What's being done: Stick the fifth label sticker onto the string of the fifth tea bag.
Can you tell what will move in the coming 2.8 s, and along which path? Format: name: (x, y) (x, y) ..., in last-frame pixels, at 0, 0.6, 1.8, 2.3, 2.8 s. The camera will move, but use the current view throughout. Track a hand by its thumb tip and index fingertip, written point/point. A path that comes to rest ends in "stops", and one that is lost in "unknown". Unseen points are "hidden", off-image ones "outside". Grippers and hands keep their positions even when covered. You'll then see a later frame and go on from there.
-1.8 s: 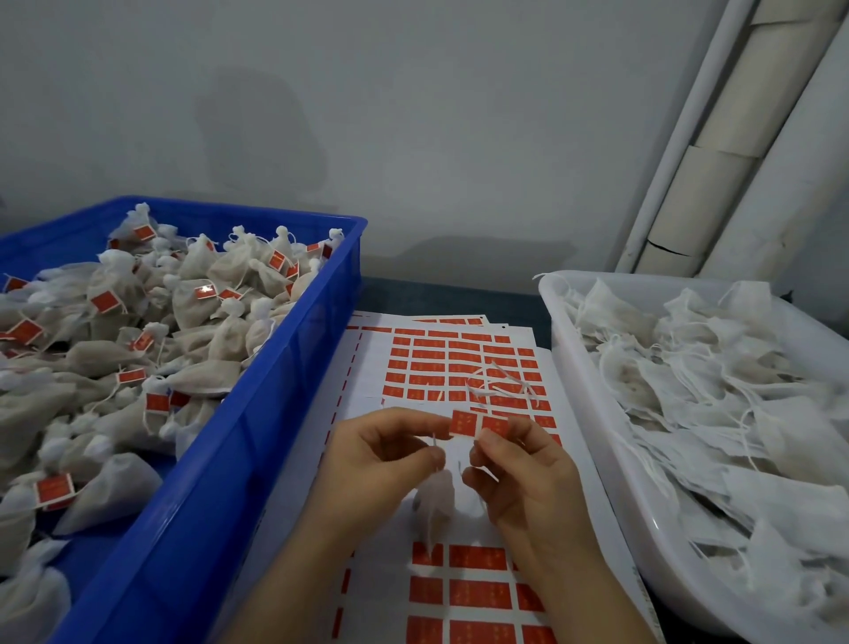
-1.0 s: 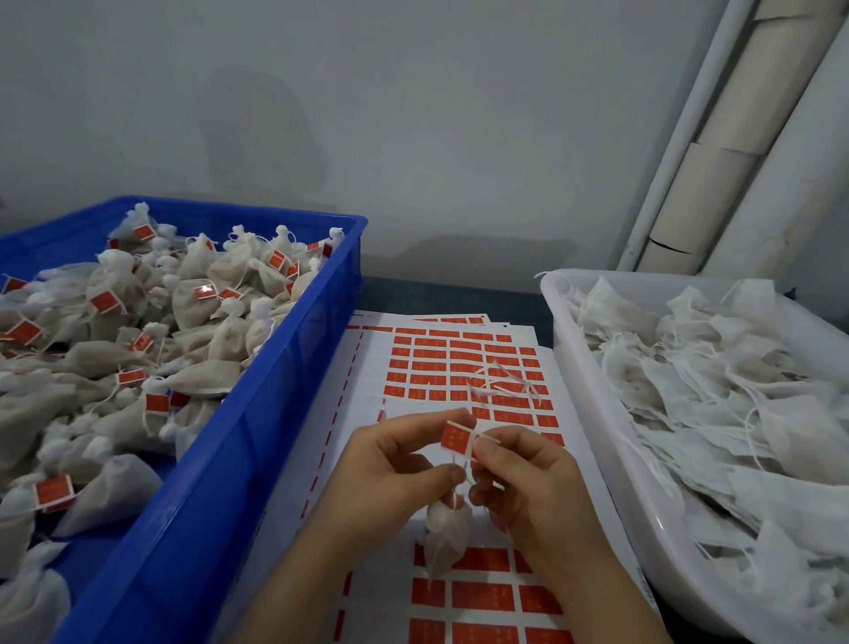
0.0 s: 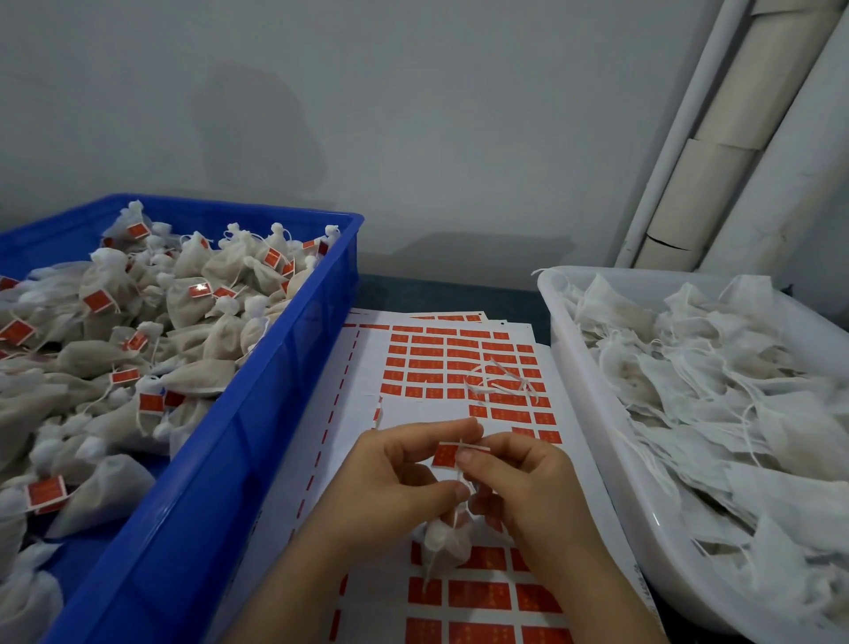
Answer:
left hand: (466, 487)/(483, 423) (463, 482)/(483, 420) (446, 438)/(449, 437) (452, 442)/(462, 442) (447, 445)/(462, 443)
right hand: (455, 448)/(455, 448) (454, 444)/(450, 453) (464, 449)/(458, 426) (459, 447)/(466, 439) (454, 438)/(466, 439)

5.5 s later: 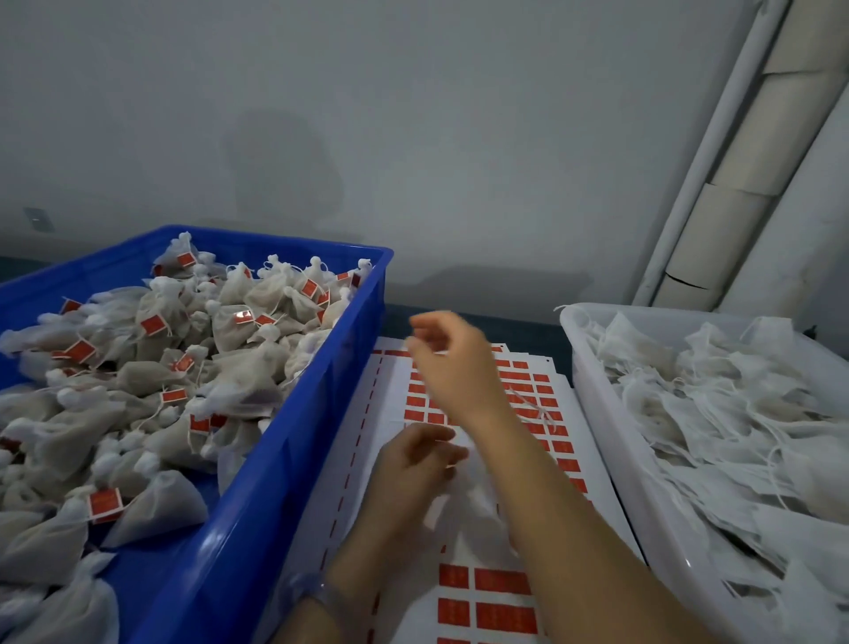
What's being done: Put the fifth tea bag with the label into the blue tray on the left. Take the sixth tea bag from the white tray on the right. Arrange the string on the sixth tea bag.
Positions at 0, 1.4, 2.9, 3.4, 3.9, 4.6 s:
white drawstring tea bag: hidden (650, 392) (653, 411) (637, 384) (584, 358) (476, 500)
left hand: (444, 436)/(455, 428) (485, 414)/(494, 408) (461, 419)/(468, 407) (462, 421)/(468, 410) (450, 394)/(464, 387) (473, 440)/(481, 428)
right hand: (418, 337)/(417, 318) (652, 388)/(646, 369) (667, 381)/(662, 387) (628, 328)/(629, 333) (587, 309)/(577, 293) (485, 449)/(478, 426)

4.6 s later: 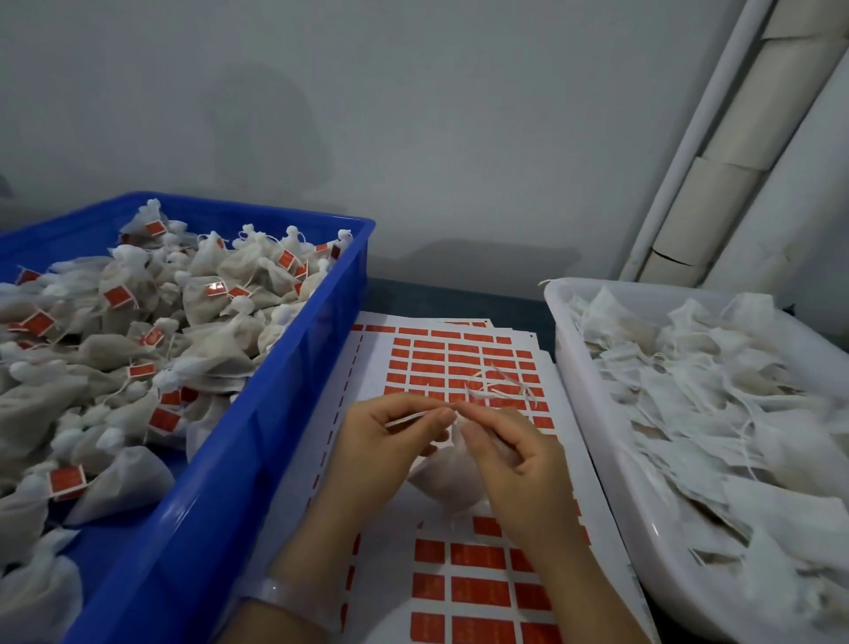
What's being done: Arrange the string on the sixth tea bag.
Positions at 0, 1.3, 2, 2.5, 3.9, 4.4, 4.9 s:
white drawstring tea bag: (451, 475) (431, 433) (435, 449) (373, 450) (385, 475) hidden hidden
sheet of red stickers: (448, 511) (443, 474) stops
left hand: (449, 415)/(458, 403) (393, 337)/(412, 342) (394, 377)/(410, 383) (330, 335)/(349, 353) (371, 369)/(382, 378) (405, 384)/(409, 402) (421, 393)/(415, 409)
right hand: (460, 424)/(454, 401) (418, 458)/(451, 395) (440, 433)/(448, 412) (442, 468)/(427, 452) (446, 448)/(434, 428) (531, 397)/(530, 396) (524, 407)/(523, 399)

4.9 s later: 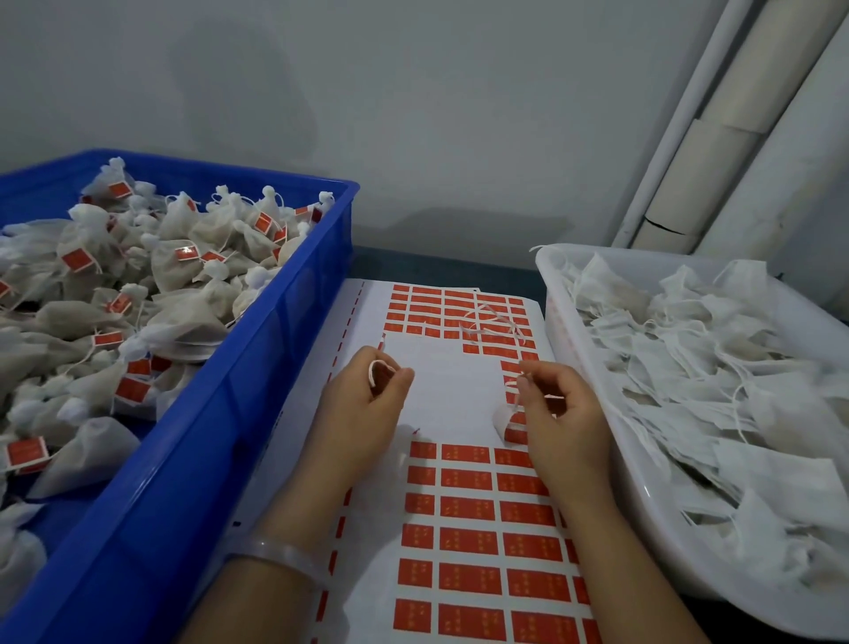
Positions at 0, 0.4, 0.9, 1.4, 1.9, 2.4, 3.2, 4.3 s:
sheet of red stickers: (431, 432) (442, 430) (447, 428) (414, 436) stops
left hand: (407, 361)/(401, 377) (438, 390)/(430, 375) (403, 409)/(408, 391) (414, 416)/(419, 411) (413, 406)/(419, 407) (405, 444)/(408, 451) (369, 404)/(377, 398) (317, 308)/(318, 302)
right hand: (515, 374)/(513, 366) (507, 381)/(501, 363) (506, 382)/(528, 335) (486, 382)/(489, 351) (423, 435)/(420, 417) (422, 432)/(413, 406) (421, 431)/(412, 409) (372, 459)/(352, 432)

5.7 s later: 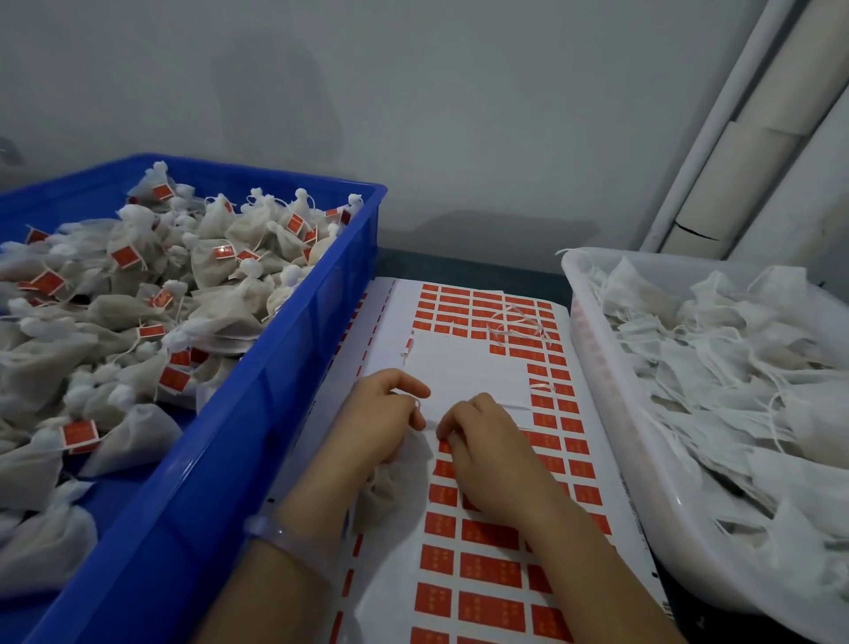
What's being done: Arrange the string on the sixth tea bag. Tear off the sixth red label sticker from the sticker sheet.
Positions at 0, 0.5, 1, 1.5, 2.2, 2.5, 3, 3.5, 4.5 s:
thin white paper strip: hidden hidden (509, 404) (458, 361) (509, 319) hidden hidden hidden hidden
left hand: (403, 398)/(426, 390) (406, 398)/(429, 387) (414, 403)/(441, 402) (410, 401)/(437, 395) (411, 400)/(439, 395) (410, 395)/(438, 390) (417, 370)/(446, 361) (423, 371)/(452, 363) (420, 380)/(448, 372)
right hand: (441, 425)/(429, 412) (445, 426)/(433, 419) (537, 374)/(531, 375) (460, 348)/(462, 340) (471, 337)/(483, 324) (441, 424)/(429, 410) (441, 446)/(432, 430) stops

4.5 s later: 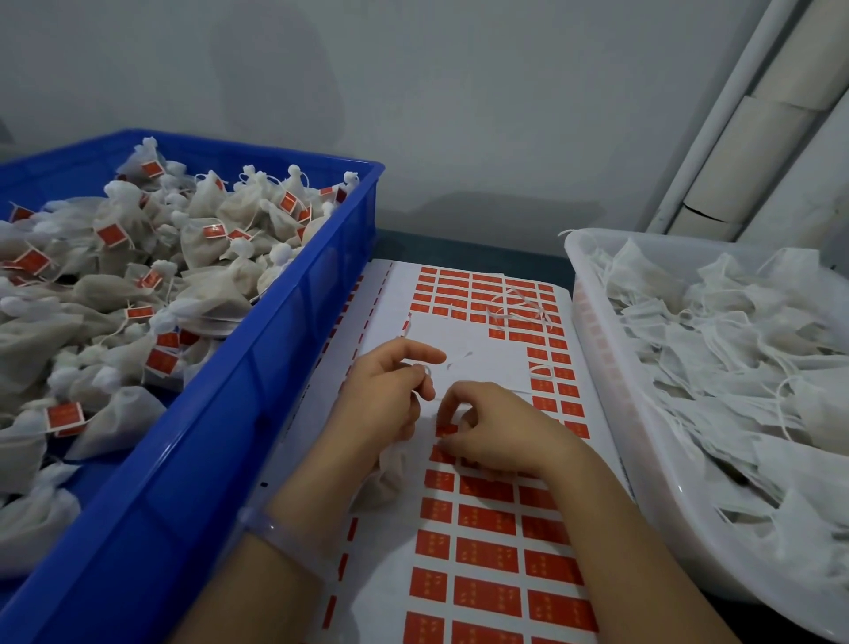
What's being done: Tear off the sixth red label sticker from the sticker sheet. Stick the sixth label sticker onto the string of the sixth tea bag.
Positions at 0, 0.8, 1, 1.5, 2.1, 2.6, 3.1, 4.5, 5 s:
white drawstring tea bag: (383, 475) (383, 475) (382, 475) (384, 473) (385, 474) (389, 469) (443, 470) (467, 515) (468, 517)
red label sticker: hidden hidden (446, 427) (477, 415) (502, 371) (548, 349) (501, 447) (480, 393) (472, 396)
left hand: (415, 363)/(444, 355) (413, 365)/(443, 356) (413, 363)/(444, 354) (415, 360)/(441, 350) (422, 366)/(441, 371) (450, 385)/(492, 381) (453, 359)/(477, 327) (489, 433)/(515, 352) (487, 435)/(518, 357)
right hand: (434, 433)/(428, 412) (441, 421)/(419, 404) (441, 414)/(422, 404) (463, 412)/(456, 410) (515, 357)/(518, 353) (544, 351)/(534, 346) (473, 440)/(463, 440) (473, 386)/(475, 393) (472, 387)/(475, 398)

